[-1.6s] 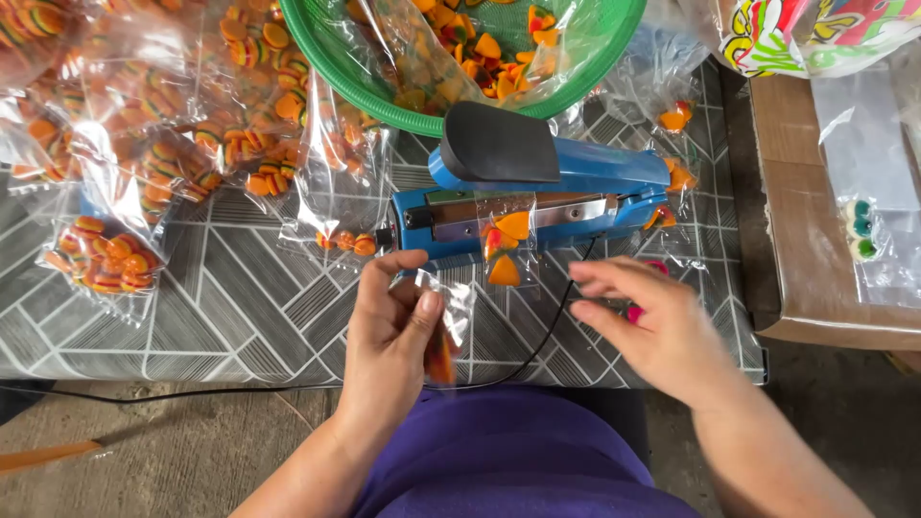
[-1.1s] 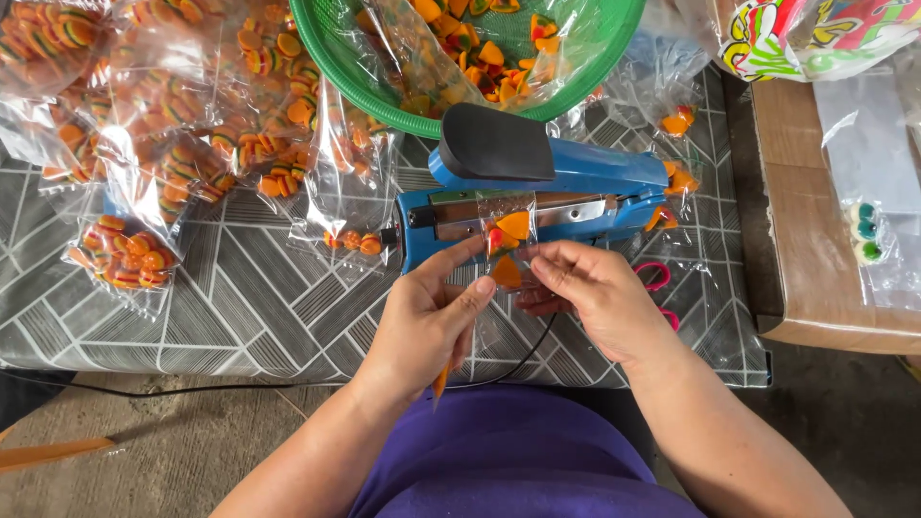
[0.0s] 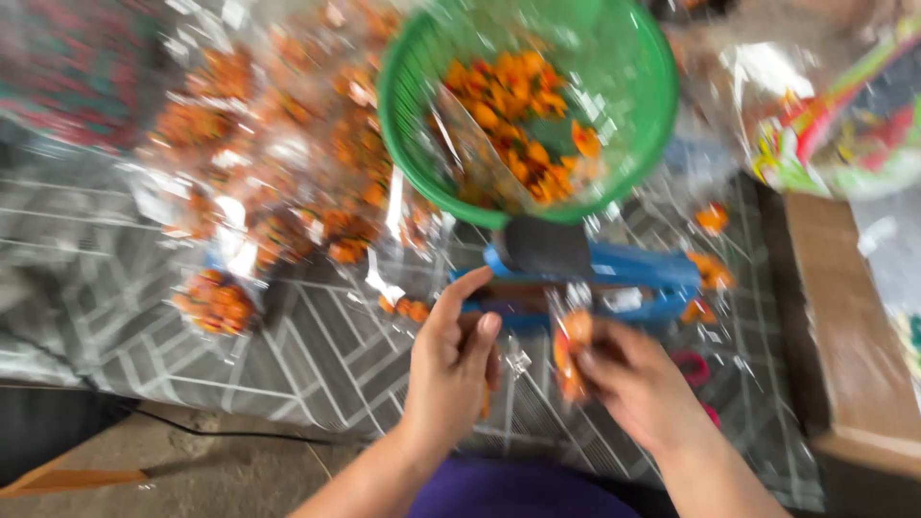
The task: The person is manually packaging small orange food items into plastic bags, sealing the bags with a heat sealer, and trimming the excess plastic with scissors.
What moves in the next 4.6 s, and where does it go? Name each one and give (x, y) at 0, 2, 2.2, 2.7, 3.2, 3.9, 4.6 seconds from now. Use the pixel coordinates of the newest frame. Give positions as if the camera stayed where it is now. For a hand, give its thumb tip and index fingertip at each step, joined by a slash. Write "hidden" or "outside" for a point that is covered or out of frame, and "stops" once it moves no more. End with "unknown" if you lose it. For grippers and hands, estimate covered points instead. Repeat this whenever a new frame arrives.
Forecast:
small packet of green gummy worms: hidden hidden hidden hidden (836, 176) (669, 367) (578, 373)
small packet of red and orange gummies: hidden hidden hidden hidden hidden (734, 316) (639, 370)
left hand: (492, 317)/(492, 278) (458, 422)/(448, 409) (513, 414)/(511, 393) unknown
right hand: (578, 353)/(565, 343) (893, 223)/(901, 206) (822, 125)/(815, 114) (753, 110)/(758, 113) (894, 178)/(910, 189) (733, 367)/(729, 352) (744, 328)/(729, 326)

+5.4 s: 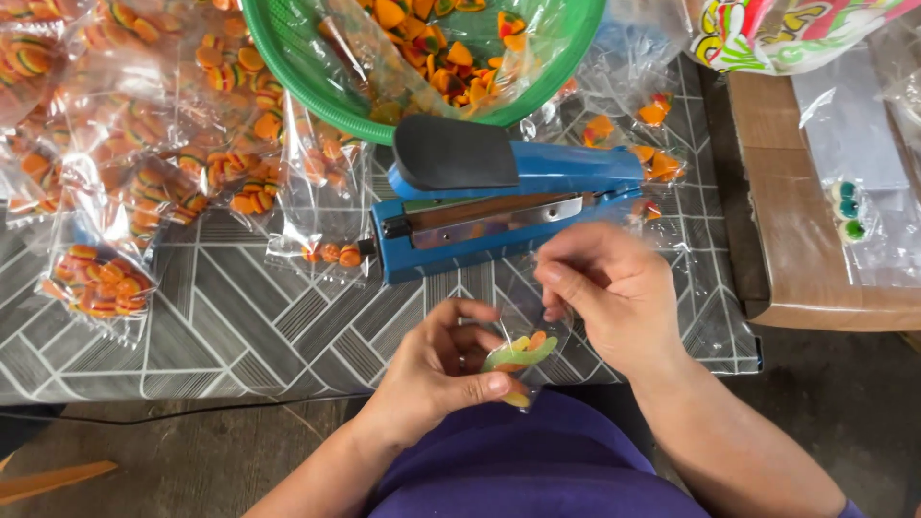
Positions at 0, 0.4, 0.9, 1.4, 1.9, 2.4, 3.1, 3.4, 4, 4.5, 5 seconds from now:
blue heat sealer: (504, 196) (504, 196) (504, 196) (504, 196) (502, 192) (498, 207) (493, 218) stops
small packet of green gummy worms: (520, 355) (484, 348) (467, 263) (466, 257) (479, 248) stops
left hand: (508, 383)/(496, 321) (478, 326)/(490, 325) (492, 286)/(480, 289) (483, 277)/(486, 279) (491, 264)/(495, 268) (491, 265)/(500, 270) (494, 272)/(500, 270) (489, 267)/(499, 264) (489, 261)/(504, 268) (490, 261)/(509, 278) (490, 260)/(508, 278)
right hand: (543, 267)/(549, 258) (487, 308)/(482, 257) (494, 273)/(498, 257) (458, 280)/(458, 196) (531, 101)/(515, 140) (473, 123)/(489, 171) (453, 146)/(516, 195) (459, 149)/(511, 184) (455, 145)/(510, 186) (462, 149)/(496, 183) (464, 145)/(506, 186)

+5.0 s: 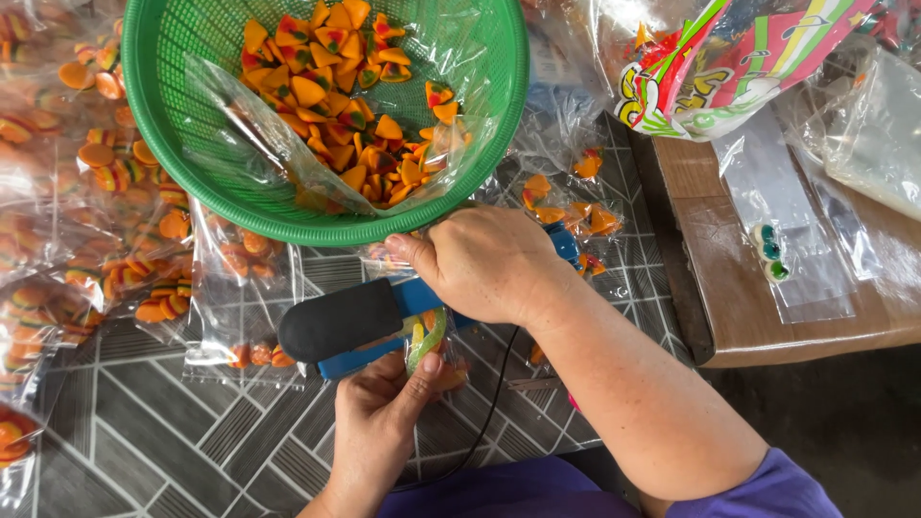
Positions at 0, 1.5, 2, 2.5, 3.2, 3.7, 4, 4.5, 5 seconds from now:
small packet of green gummy worms: (427, 342) (431, 347) (423, 351) (427, 365) (425, 358) (428, 354) stops
left hand: (435, 356)/(458, 367) (448, 371)/(452, 368) (443, 376)/(423, 403) (447, 388)/(446, 365) (410, 390)/(409, 346) (420, 399)/(394, 336) (426, 401)/(396, 330) (428, 406)/(392, 330) (432, 408)/(391, 329)
right hand: (395, 239)/(446, 268) (481, 356)/(439, 289) (453, 370)/(398, 299) (472, 354)/(418, 312) (436, 347)/(430, 367) (439, 350)/(425, 352) (450, 347)/(431, 349) stops

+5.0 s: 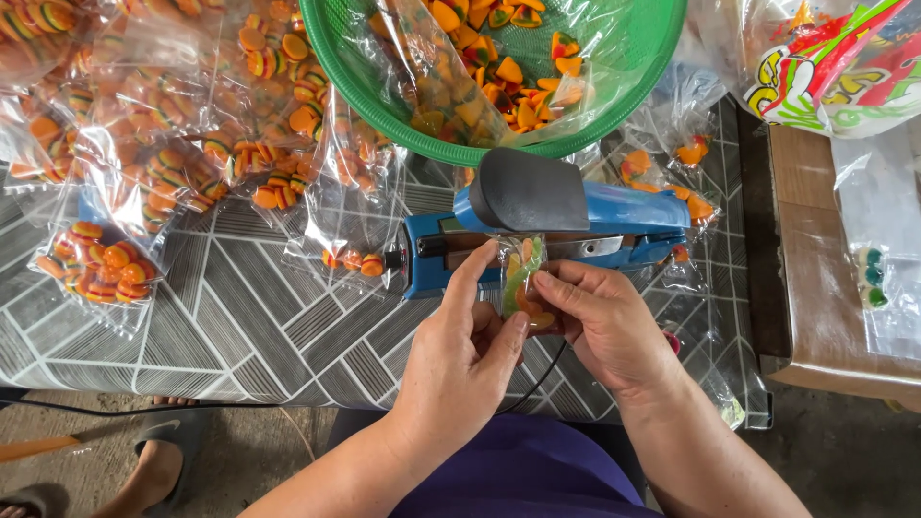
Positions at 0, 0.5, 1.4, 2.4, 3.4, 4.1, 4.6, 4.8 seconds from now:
blue heat sealer: (547, 226) (547, 226) (547, 226) (547, 226) (536, 237) (528, 245) stops
small packet of green gummy worms: (524, 281) (522, 281) (527, 283) (502, 310) (515, 309) stops
left hand: (521, 321)/(495, 243) (524, 310)/(495, 235) (520, 329)/(510, 242) (516, 325)/(513, 321) (527, 329)/(523, 297) stops
right hand: (540, 278)/(519, 283) (536, 279)/(515, 289) (540, 283)/(516, 279) (502, 352)/(503, 285) (550, 167)/(588, 231) (516, 172)/(580, 236) (505, 178)/(572, 231) (506, 179)/(578, 233)

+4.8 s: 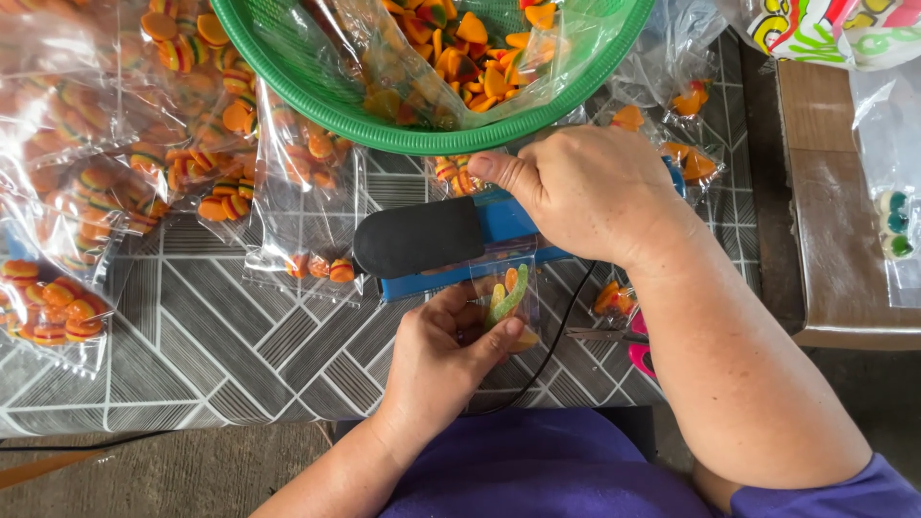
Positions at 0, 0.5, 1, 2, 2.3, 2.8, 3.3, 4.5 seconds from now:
blue heat sealer: (512, 233) (513, 231) (517, 233) (528, 215) stops
small packet of green gummy worms: (508, 298) (508, 297) (507, 295) (508, 303) (495, 307) (512, 300) (517, 304) (528, 303)
left hand: (517, 322)/(515, 287) (518, 318)/(515, 286) (520, 316)/(516, 289) (525, 326)/(511, 287) (515, 329)/(515, 294) (515, 325)/(516, 290) (523, 325)/(519, 286) (519, 333)/(479, 236)
right hand: (477, 159)/(566, 212) (477, 160)/(559, 211) (480, 156)/(568, 213) (542, 291)/(508, 228) (519, 304)/(479, 226) (543, 267)/(518, 233) (586, 288)/(545, 222) (538, 266)/(516, 282)

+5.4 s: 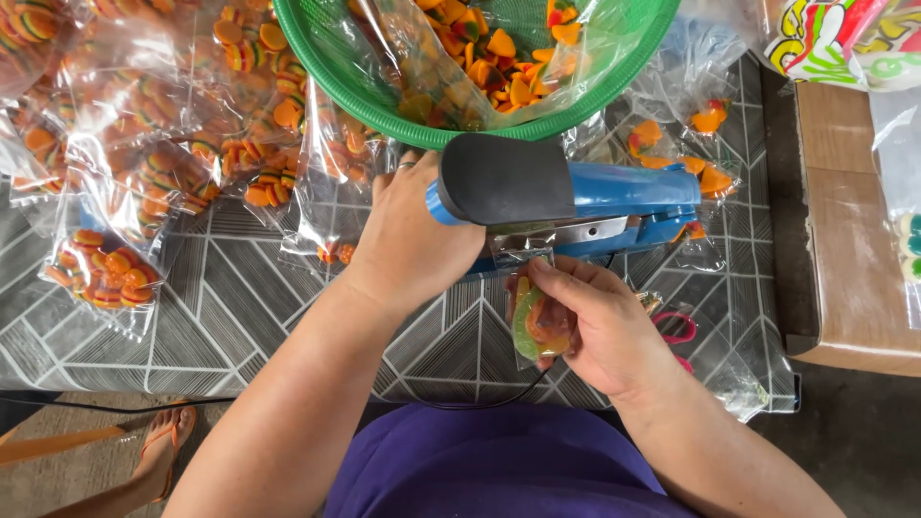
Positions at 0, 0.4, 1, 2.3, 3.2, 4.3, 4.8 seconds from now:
small packet of green gummy worms: (538, 312) (540, 311) (539, 306) (529, 349) hidden (433, 335) (426, 335)
left hand: (477, 191)/(476, 197) (475, 229)/(490, 187) (508, 207)/(481, 191) (559, 285)/(561, 292) (502, 256)/(522, 262) (543, 259)/(517, 283) (547, 272)/(555, 279)
right hand: (537, 264)/(515, 287) (537, 264)/(511, 280) (538, 256)/(513, 270) (561, 294)/(575, 318) (480, 68)/(467, 31) (689, 97)/(655, 52) outside

